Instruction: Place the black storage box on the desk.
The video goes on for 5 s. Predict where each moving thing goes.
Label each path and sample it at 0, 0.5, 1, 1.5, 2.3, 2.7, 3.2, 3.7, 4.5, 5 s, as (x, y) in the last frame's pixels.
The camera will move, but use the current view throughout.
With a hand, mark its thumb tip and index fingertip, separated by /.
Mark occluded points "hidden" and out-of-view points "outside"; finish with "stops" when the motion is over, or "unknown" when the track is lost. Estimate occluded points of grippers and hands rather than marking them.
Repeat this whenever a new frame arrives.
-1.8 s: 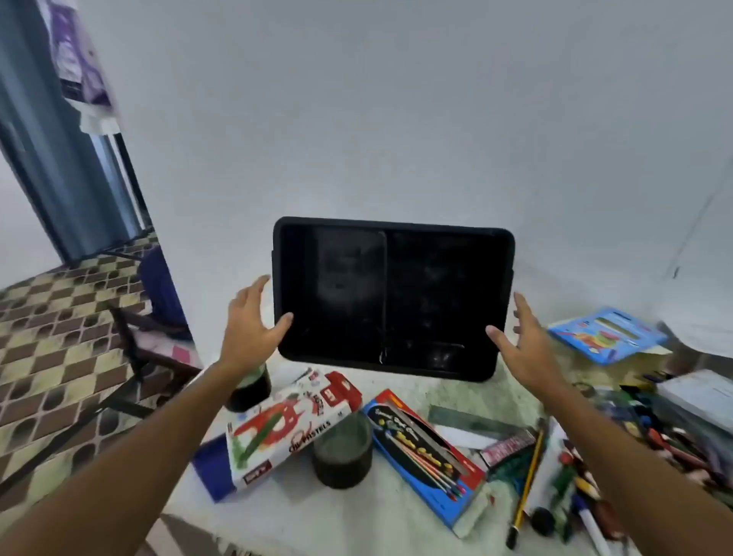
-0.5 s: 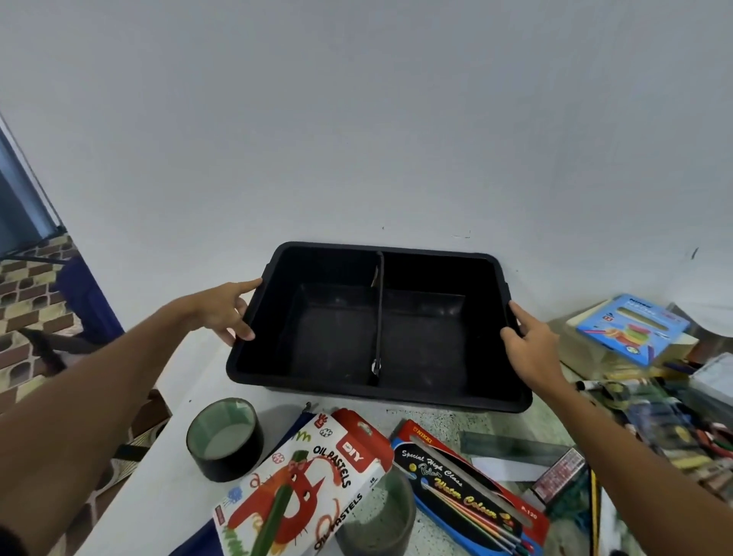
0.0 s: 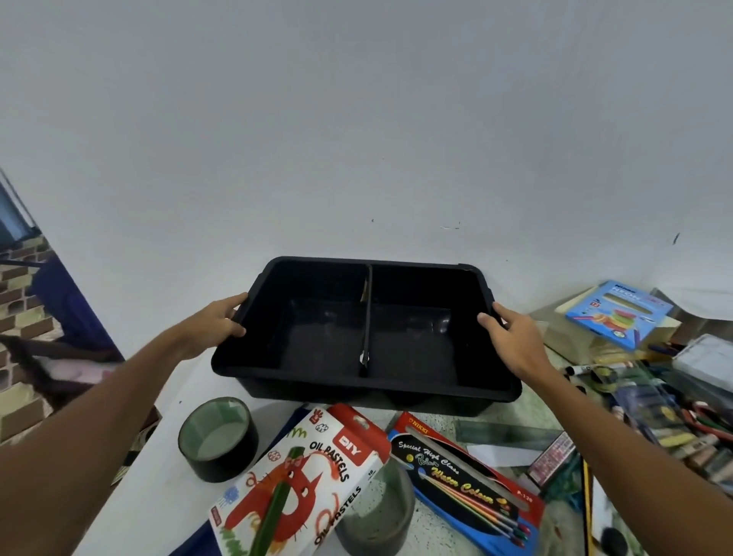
black tape roll: (218, 438) (218, 438) (218, 438) (218, 438) (218, 438) (218, 438) (235, 439) (212, 436) (287, 293) (299, 303)
black tape roll: (377, 510) (377, 510) (377, 510) (377, 510) (377, 510) (377, 510) (377, 510) (346, 492) (324, 290) (326, 301)
oil pastels packaging box: (300, 484) (300, 484) (300, 484) (300, 484) (406, 502) (519, 475) (509, 483) stops
left hand: (236, 333)/(264, 304) (247, 314)/(247, 306) (233, 329)/(227, 319) (240, 461)/(236, 408) (230, 445)/(231, 401) (210, 446)/(207, 438) (251, 447)/(242, 392) (230, 455)/(230, 372) (294, 320)/(302, 266) (302, 323)/(307, 278)
right hand: (481, 314)/(493, 301) (485, 325)/(481, 307) (422, 330)/(425, 305) (309, 555)/(242, 456) outside/(377, 459) outside/(503, 433) outside/(348, 479) (350, 554)/(293, 443) (317, 324)/(321, 260) (326, 337)/(327, 283)

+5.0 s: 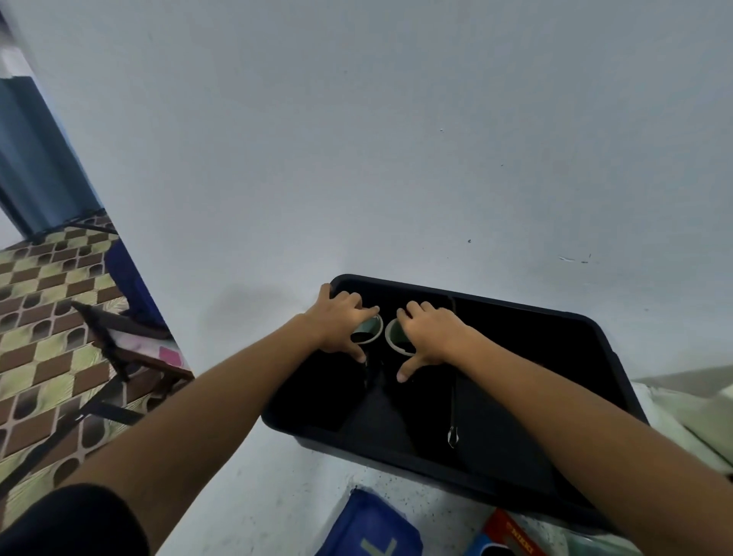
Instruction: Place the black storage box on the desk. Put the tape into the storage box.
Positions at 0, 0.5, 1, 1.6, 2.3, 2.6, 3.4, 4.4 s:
black tape roll: (366, 330) (373, 323) (381, 321) hidden hidden hidden hidden hidden
black tape roll: (401, 336) (402, 329) (412, 331) stops
left hand: (368, 356)/(378, 300) (363, 346)/(387, 303) (391, 342)/(408, 296) outside outside outside outside outside
right hand: (397, 380)/(400, 308) (412, 360)/(406, 317) (427, 341)/(427, 312) outside outside outside unknown

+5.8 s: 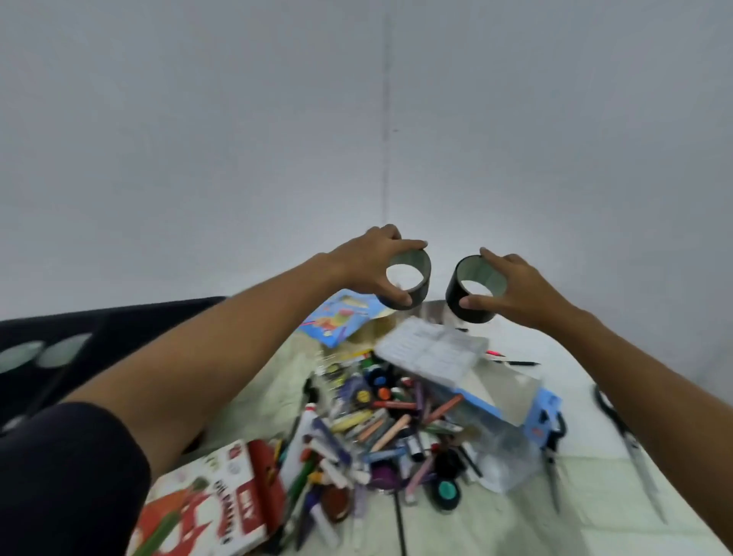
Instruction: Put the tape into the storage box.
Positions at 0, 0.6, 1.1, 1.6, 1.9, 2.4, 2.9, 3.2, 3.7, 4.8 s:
black tape roll: (404, 279) outside outside outside outside outside outside outside hidden outside
black tape roll: (476, 289) (81, 310) outside (22, 385) (20, 387) (36, 389) (43, 388) stops
oil pastels packaging box: (206, 504) (206, 504) (206, 504) (206, 504) (206, 504) (206, 504) (206, 504) (206, 504) (206, 504) (196, 521)
left hand: (411, 300)/(424, 243) outside/(7, 297) outside outside/(14, 365) outside/(16, 364) outside/(20, 365) outside/(10, 367) outside/(8, 372) outside/(16, 368) outside/(193, 486)
right hand: (460, 303)/(478, 251) (57, 341)/(89, 266) outside/(14, 333) (6, 415)/(44, 360) (6, 411)/(35, 354) (27, 424)/(47, 358) (31, 420)/(68, 365) (33, 425)/(69, 373) outside/(23, 353) outside/(176, 468)

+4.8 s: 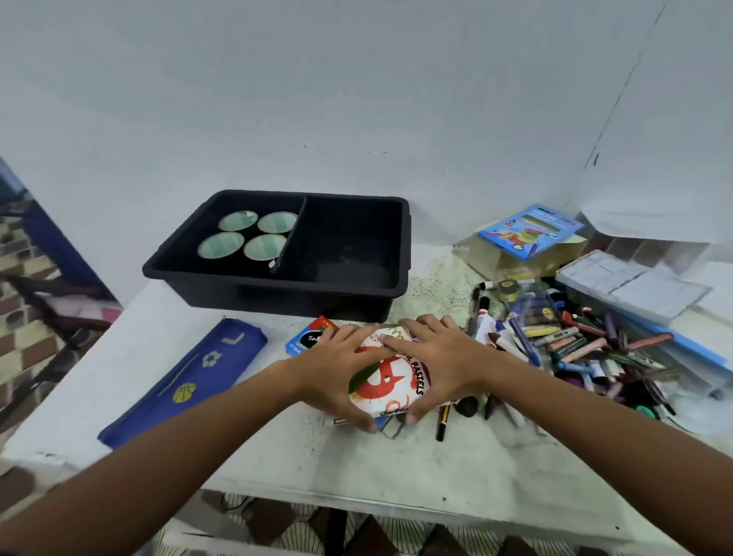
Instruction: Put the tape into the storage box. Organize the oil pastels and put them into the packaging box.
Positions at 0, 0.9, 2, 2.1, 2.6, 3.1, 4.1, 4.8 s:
oil pastels packaging box: (387, 376) (333, 367) hidden hidden (326, 353) stops
white plastic pastel tray: (632, 285) (632, 285) (632, 285) (632, 285) (649, 255) (674, 224) (521, 384) (494, 404)
left hand: (378, 423)/(396, 347) (303, 416)/(349, 336) (546, 258)/(537, 227) (538, 257)/(533, 229) (584, 251)/(578, 213) (635, 210)/(622, 197) (474, 396)/(457, 317) (450, 419)/(440, 341)
right hand: (402, 419)/(382, 331) (350, 397)/(357, 329) (625, 315)/(629, 268) (622, 317)/(620, 270) (662, 273)/(635, 251) outside/(690, 216) (566, 407)/(553, 327) (537, 416)/(524, 340)

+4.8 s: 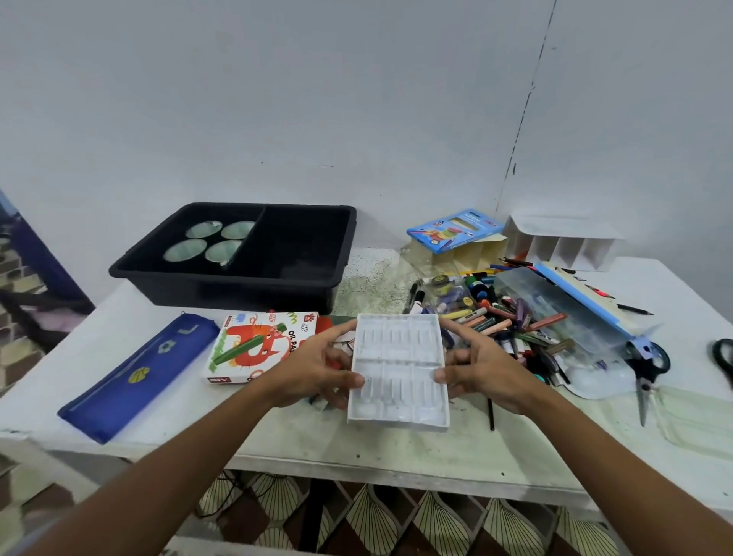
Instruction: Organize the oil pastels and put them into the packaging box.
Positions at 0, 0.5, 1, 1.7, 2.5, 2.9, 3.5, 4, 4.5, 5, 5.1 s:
clear plastic lid: (695, 421) (695, 421) (695, 421) outside (695, 282) (670, 288) stops
white plastic pastel tray: (399, 370) (602, 387) outside outside outside outside outside outside outside stops
large black-handled scissors: (725, 358) (725, 358) (725, 358) (725, 358) (725, 358) (725, 358) (713, 355) (703, 338) stops
left hand: (361, 385)/(361, 322) (560, 388)/(557, 319) (700, 447)/(700, 413) outside (669, 304)/(664, 278) (680, 307)/(683, 275) (713, 388)/(729, 344) outside outside (625, 339)/(620, 308) (558, 319)/(547, 296)
right hand: (436, 381)/(431, 319) (650, 426)/(652, 353) outside outside outside outside outside outside outside (670, 329)/(657, 311) (618, 317)/(600, 303)

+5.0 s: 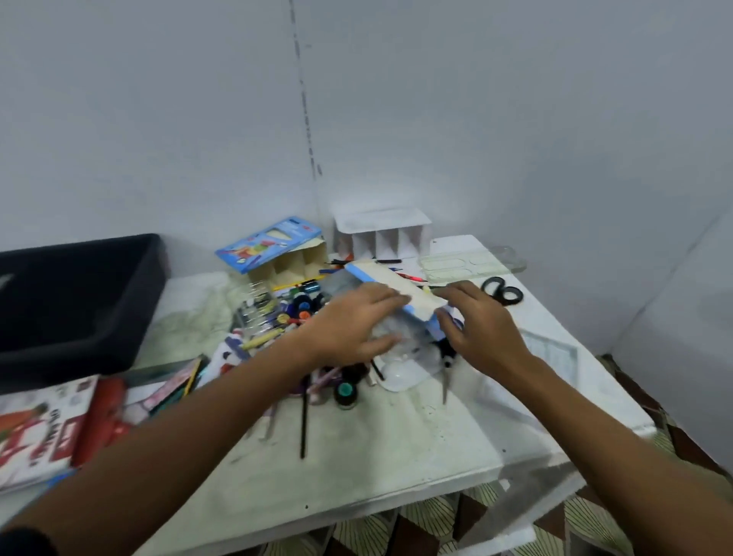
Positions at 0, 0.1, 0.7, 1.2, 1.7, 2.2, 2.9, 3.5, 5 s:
peach oil pastel: hidden hidden hidden (321, 300) (482, 327) (503, 337) (503, 346) (506, 340) (493, 326)
brown oil pastel: hidden hidden hidden (344, 281) (529, 317) (519, 342) (516, 343) (516, 342) (500, 327)
left hand: (400, 333)/(403, 300) (343, 326)/(343, 301) (321, 338)/(314, 335) (325, 278)/(327, 271) (486, 302)/(495, 298) (506, 322)/(512, 315) (500, 352)/(507, 336) (489, 354)/(509, 340) (316, 322)/(313, 324)
right hand: (439, 313)/(432, 296) (398, 310)/(387, 298) (343, 349)/(335, 338) (362, 271)/(361, 267) (546, 302)/(554, 298) (515, 326)/(523, 325) (526, 343)/(513, 336) (520, 355)/(512, 352) (358, 304)/(354, 308)

